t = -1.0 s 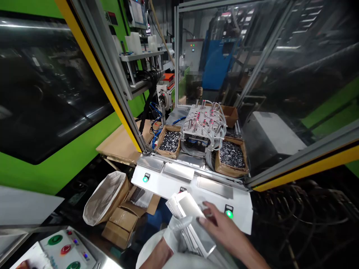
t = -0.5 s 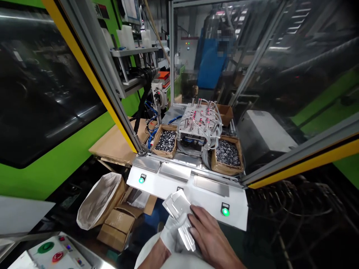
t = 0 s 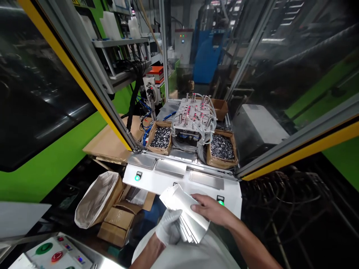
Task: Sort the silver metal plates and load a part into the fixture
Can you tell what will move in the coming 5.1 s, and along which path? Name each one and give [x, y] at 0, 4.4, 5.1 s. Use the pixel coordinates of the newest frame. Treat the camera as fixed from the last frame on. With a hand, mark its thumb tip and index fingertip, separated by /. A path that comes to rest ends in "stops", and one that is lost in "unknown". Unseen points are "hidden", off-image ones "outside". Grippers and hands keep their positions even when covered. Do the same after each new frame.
silver metal plate: hidden [186, 209] [206, 179]
left hand: [179, 212]/[182, 200] [181, 217]/[184, 201] [187, 211]/[185, 200]
right hand: [190, 207]/[185, 201] [188, 205]/[181, 200] [203, 193]/[199, 185]

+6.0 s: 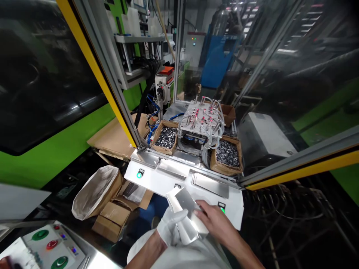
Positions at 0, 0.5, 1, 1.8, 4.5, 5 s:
stack of silver metal plates: [187, 216] [186, 216] [180, 211] [185, 217] [183, 219] [186, 215]
silver metal plate: [192, 210] [210, 184] [212, 185] [212, 185] hidden hidden
silver metal plate: hidden hidden hidden hidden [191, 213] [211, 184]
right hand: [199, 209]/[196, 203] [210, 194]/[206, 186] [187, 218]/[183, 202] [195, 210]/[187, 203] [192, 207]/[193, 214] [216, 191]/[209, 183]

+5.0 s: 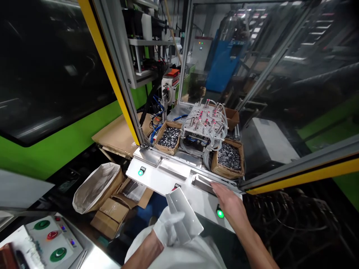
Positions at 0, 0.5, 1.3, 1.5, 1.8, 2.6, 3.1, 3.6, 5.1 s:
stack of silver metal plates: [184, 214] [184, 216] [184, 218] [184, 219] [183, 218] [182, 221] [182, 221] [182, 221] [178, 220]
silver metal plate: hidden [191, 209] [200, 211] [199, 211] [197, 211] [198, 216] [197, 216] stops
right hand: [215, 192]/[208, 185] [197, 207]/[194, 203] [205, 204]/[196, 203] [203, 204]/[195, 205] [203, 204]/[194, 205] [199, 209]/[197, 212] [195, 207]/[196, 208] [195, 208]/[196, 208] [204, 201]/[198, 201]

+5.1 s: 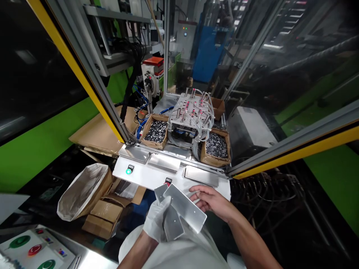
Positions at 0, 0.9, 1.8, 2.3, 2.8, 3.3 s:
stack of silver metal plates: [169, 214] [172, 215] [171, 211] [174, 208] [178, 205] [199, 176]
silver metal plate: [185, 208] [187, 209] [187, 205] [200, 176] [201, 176] hidden
left hand: [173, 195]/[175, 195] [176, 199]/[174, 196] [173, 197]/[173, 193] [166, 207]/[174, 186] [174, 208]/[178, 188] [176, 198]/[176, 193]
right hand: [194, 193]/[189, 192] [184, 198]/[187, 201] [191, 200]/[187, 203] [204, 184]/[199, 177] [186, 201]/[184, 194] [208, 187]/[201, 179]

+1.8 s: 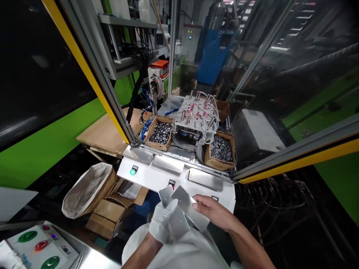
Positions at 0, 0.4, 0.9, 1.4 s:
stack of silver metal plates: [174, 214] [178, 210] [181, 208] [203, 180]
silver metal plate: [191, 208] [204, 179] [206, 179] hidden
left hand: [177, 200]/[177, 195] [170, 209]/[177, 188] [178, 211]/[182, 191] [180, 201]/[180, 196]
right hand: [195, 204]/[191, 207] [208, 187]/[203, 180] [190, 204]/[188, 197] [213, 190]/[205, 182]

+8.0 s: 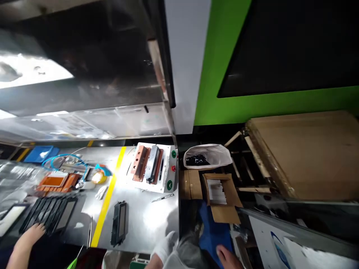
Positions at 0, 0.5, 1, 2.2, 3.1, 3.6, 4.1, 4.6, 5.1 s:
slim silver trimming knife: [163, 197] [159, 202] hidden [153, 156] [148, 169] [146, 173] [149, 165] [152, 158] [152, 153]

